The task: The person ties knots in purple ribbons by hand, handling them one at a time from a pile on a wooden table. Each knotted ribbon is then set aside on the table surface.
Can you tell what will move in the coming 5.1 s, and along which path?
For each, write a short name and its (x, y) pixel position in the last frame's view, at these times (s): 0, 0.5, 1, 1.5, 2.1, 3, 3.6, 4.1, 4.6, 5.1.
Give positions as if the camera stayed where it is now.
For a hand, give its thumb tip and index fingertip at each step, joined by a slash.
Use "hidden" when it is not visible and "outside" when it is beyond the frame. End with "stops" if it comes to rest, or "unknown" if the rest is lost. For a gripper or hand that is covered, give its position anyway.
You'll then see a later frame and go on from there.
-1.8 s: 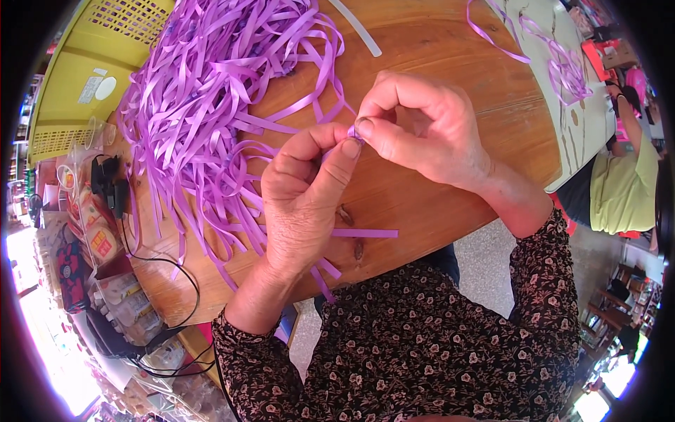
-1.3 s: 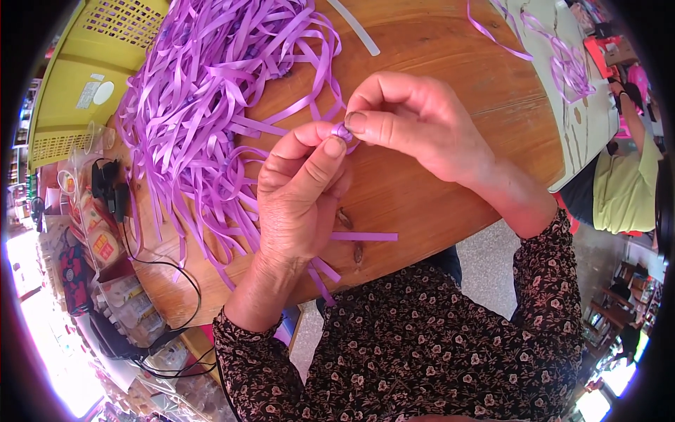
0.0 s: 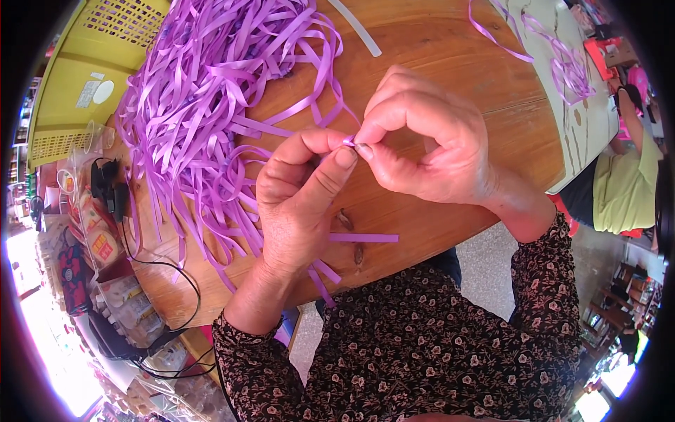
purple ribbon with clasp: (349, 141) (353, 140) (351, 142) (354, 144) (352, 139) (338, 129) (310, 142) (358, 90) (365, 102) (354, 137)
left hand: (343, 157)/(342, 141) (349, 162)/(344, 143) (340, 159)/(337, 143) (338, 157)/(342, 142) (332, 158)/(338, 145) (309, 152)/(314, 145) (157, 162)/(167, 150) (117, 158)/(91, 154) (271, 129)/(272, 115) (352, 151)/(355, 124)
right hand: (370, 142)/(373, 137) (372, 140)/(370, 132) (368, 152)/(352, 122) (368, 137)/(369, 124) (363, 153)/(344, 113) (347, 177)/(310, 100) (389, 137)/(376, 126) (411, 82)/(400, 72) (392, 103)/(392, 86) (375, 140)/(366, 126)

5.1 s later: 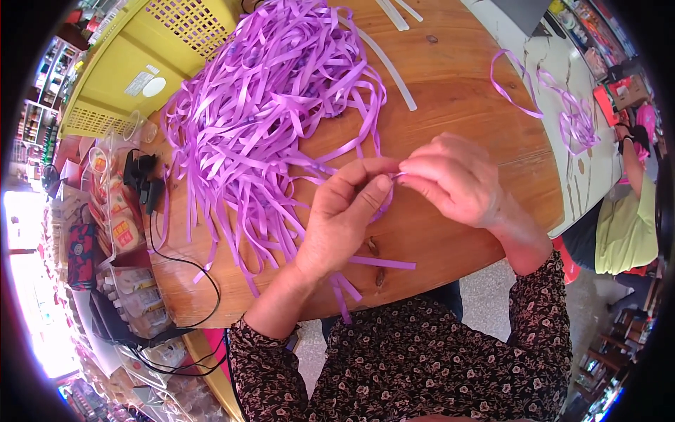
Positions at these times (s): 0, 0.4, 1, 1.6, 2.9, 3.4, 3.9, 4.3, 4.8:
purple ribbon with clasp: (393, 176) (391, 170) (379, 172) (380, 175) (377, 167) (372, 175) (378, 178) (377, 174) (384, 177)
left hand: (390, 187)/(394, 166) (370, 168)/(367, 138) (370, 177)/(374, 167) (367, 181)/(371, 173) (375, 178)/(376, 169) (373, 177)/(376, 174) (377, 184)/(379, 181) (378, 179)/(376, 177) (380, 186)/(379, 176)
right hand: (409, 181)/(406, 169) (406, 171)/(400, 161) (427, 146)/(416, 120) (407, 185)/(392, 169) (391, 180)/(383, 158) (399, 190)/(380, 167) (403, 197)/(390, 180) (397, 183)/(395, 163) (401, 173)/(389, 173)

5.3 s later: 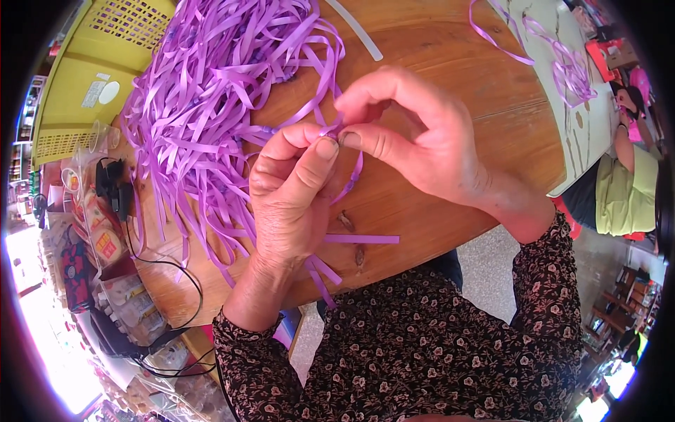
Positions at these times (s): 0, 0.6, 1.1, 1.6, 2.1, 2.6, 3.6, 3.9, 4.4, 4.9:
purple ribbon with clasp: (331, 130) (332, 144) (346, 139) (349, 133) (348, 148) (266, 149) (379, 60) (385, 48) (349, 169) (360, 41)
left hand: (320, 147)/(321, 131) (327, 157)/(330, 142) (344, 159)/(342, 140) (337, 158)/(337, 142) (341, 158)/(341, 147) (265, 144)/(258, 136) (270, 147)/(264, 130) (271, 136)/(266, 116) (352, 171)/(355, 157) (185, 152)/(173, 141)
right hand: (348, 137)/(345, 117) (356, 148)/(345, 137) (365, 138)/(363, 135) (369, 120)/(357, 105) (374, 154)/(362, 135) (389, 106)/(387, 95) (559, 7)/outside (562, 7)/outside (361, 176)/(347, 147) (573, 44)/(560, 24)

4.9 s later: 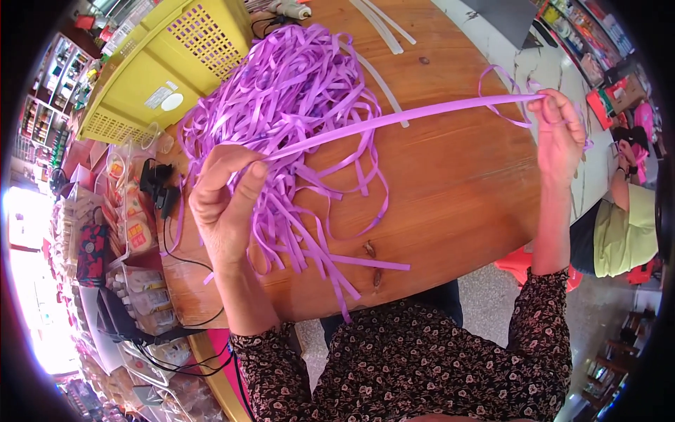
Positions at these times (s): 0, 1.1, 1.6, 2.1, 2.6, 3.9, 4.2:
purple ribbon with clasp: (395, 117) (473, 144) (408, 194) (376, 195) (380, 193) stops
left hand: (264, 170)/(257, 159) (188, 162)/(197, 150) (350, 181)/(357, 152) (356, 195)/(359, 180) (370, 202)/(369, 186) stops
right hand: (551, 104)/(542, 89) (576, 147)/(570, 133) (456, 157)/(450, 118) (392, 189)/(385, 179) (393, 202)/(390, 183) (394, 196)/(390, 183) (394, 194)/(390, 184)

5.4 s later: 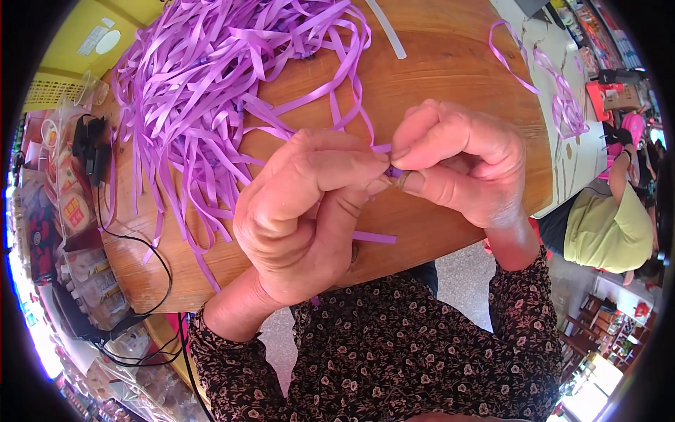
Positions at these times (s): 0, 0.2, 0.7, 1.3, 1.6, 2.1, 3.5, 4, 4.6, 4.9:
purple ribbon with clasp: (393, 171) (394, 156) (381, 144) (387, 160) (395, 181) (401, 203) (374, 160) (366, 164) (378, 203) (360, 169)
left hand: (373, 173)/(376, 166) (377, 171)/(381, 155) (374, 156)/(377, 140) (376, 165)/(371, 157) (382, 184)/(376, 177) (384, 195)/(391, 193) (371, 162)/(373, 146) (369, 161)/(365, 148) (378, 198)/(382, 174) (363, 174)/(367, 148)
right hand: (401, 190)/(409, 168) (404, 173)/(409, 141) (407, 148)/(409, 128) (400, 168)/(401, 139) (403, 179)/(412, 166) (407, 211)/(416, 189) (401, 162)/(401, 133) (407, 169)/(397, 135) (396, 189)/(389, 207) (394, 141)/(380, 175)

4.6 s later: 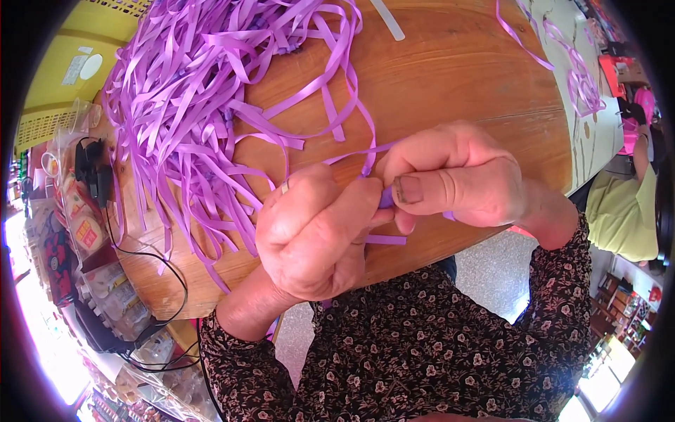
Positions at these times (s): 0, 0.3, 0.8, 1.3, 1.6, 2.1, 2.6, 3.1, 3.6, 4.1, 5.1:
purple ribbon with clasp: (387, 196) (365, 162) (425, 77) (524, 67) (530, 57) stops
purple ribbon with clasp: (368, 166) (368, 166) (368, 166) (368, 166) (368, 166) (337, 138) (313, 107) (412, 56) (429, 58) (378, 116) (418, 132)
left hand: (380, 205)/(379, 183) (358, 185)/(360, 155) (296, 138)/(277, 89) (218, 116)/(207, 81) (234, 111)/(231, 79) (335, 150)/(324, 113) (293, 131)/(295, 121) (215, 121)/(216, 105) (208, 114)/(202, 95) (368, 139)/(371, 65) (405, 147)/(407, 116)
right hand: (395, 201)/(391, 215) (389, 148)/(378, 183) (470, 67)/(455, 85) (580, 35)/(581, 17) (386, 176)/(363, 168) (362, 151)/(356, 125) (344, 149)/(340, 124) (432, 72)/(448, 63) (431, 75)/(423, 50) (390, 123)/(365, 89) (426, 137)/(416, 119)

